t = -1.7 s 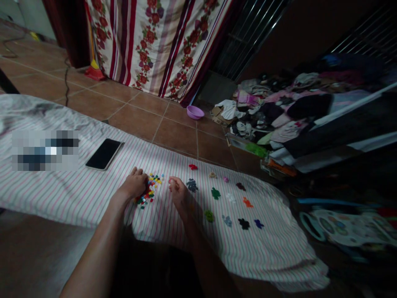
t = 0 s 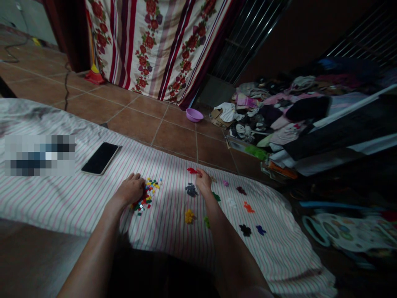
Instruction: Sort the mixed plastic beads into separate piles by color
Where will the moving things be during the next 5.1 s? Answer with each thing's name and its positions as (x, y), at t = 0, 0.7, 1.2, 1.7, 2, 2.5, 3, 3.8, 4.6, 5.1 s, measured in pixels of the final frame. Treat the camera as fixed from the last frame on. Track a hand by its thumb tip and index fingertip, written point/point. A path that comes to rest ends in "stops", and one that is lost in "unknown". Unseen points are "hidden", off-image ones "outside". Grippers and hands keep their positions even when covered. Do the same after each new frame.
red bead: hidden hidden hidden hidden hidden hidden hidden (149, 189) (173, 183) (193, 175)
left hand: (140, 186)/(143, 190) (133, 188)/(140, 192) stops
right hand: (199, 175)/(195, 170) (193, 175)/(189, 170) (146, 198)/(141, 194) (148, 195)/(144, 193) (149, 193)/(146, 192) (151, 191)/(147, 191) (152, 190)/(148, 192) (153, 192)/(147, 189) (174, 185)/(170, 182) (193, 178)/(192, 175)

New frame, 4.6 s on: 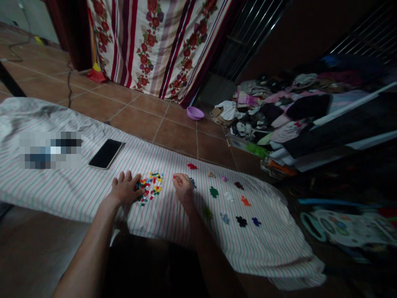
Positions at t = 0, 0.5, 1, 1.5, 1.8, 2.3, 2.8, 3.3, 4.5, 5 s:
pile of mixed colored beads: (150, 187) (150, 187) (150, 187) (150, 187) (148, 184) (153, 181) (156, 178) (155, 182) stops
red bead: (174, 177) (193, 171) (196, 169) hidden hidden hidden hidden hidden hidden hidden
right hand: (175, 180)/(172, 177) (193, 174)/(192, 171) (196, 171)/(195, 171) (174, 180)/(172, 175) (146, 201)/(147, 186) (155, 192)/(155, 181) (156, 191)/(159, 178) (162, 191)/(158, 182) (166, 195)/(160, 184) (168, 194)/(161, 183)

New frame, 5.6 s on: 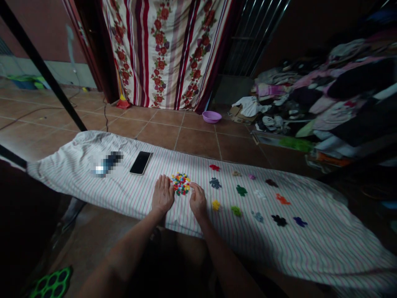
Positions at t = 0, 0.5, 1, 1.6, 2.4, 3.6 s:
right hand: (195, 195)/(189, 186) (189, 191)/(185, 185) (191, 192)/(188, 185) (196, 190)/(191, 184) (193, 197)/(189, 188) (189, 192)/(182, 189)

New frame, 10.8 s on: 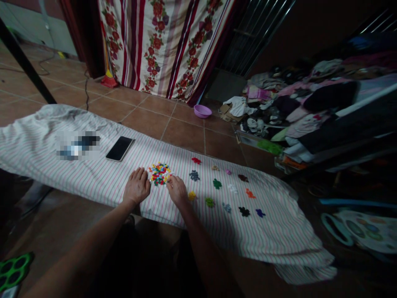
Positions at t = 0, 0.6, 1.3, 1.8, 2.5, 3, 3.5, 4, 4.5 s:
white bead: hidden (171, 177) (212, 180) (223, 185) (222, 187) hidden hidden hidden hidden
right hand: (169, 183)/(166, 183) (172, 183)/(169, 181) (216, 186)/(211, 181) (224, 188)/(220, 184) (223, 190)/(219, 186) (223, 189)/(219, 184) (191, 182)/(186, 178) (165, 181)/(159, 179) (164, 181)/(159, 178)

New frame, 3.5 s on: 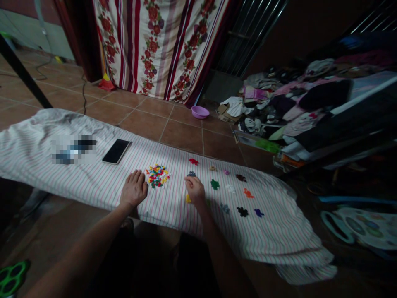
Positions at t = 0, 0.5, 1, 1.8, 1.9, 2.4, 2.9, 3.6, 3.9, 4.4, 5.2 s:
green bead: hidden hidden hidden hidden hidden hidden (161, 178) (177, 176) (191, 178) (219, 187) (218, 186)
right hand: (188, 183)/(183, 179) (162, 183)/(156, 181) (162, 183)/(156, 180) (160, 182)/(157, 179) (159, 182)/(157, 179) (160, 182)/(158, 181) (163, 181)/(158, 179) (177, 178)/(174, 177) (194, 182)/(190, 178) (221, 190)/(218, 187) (221, 191)/(216, 186)

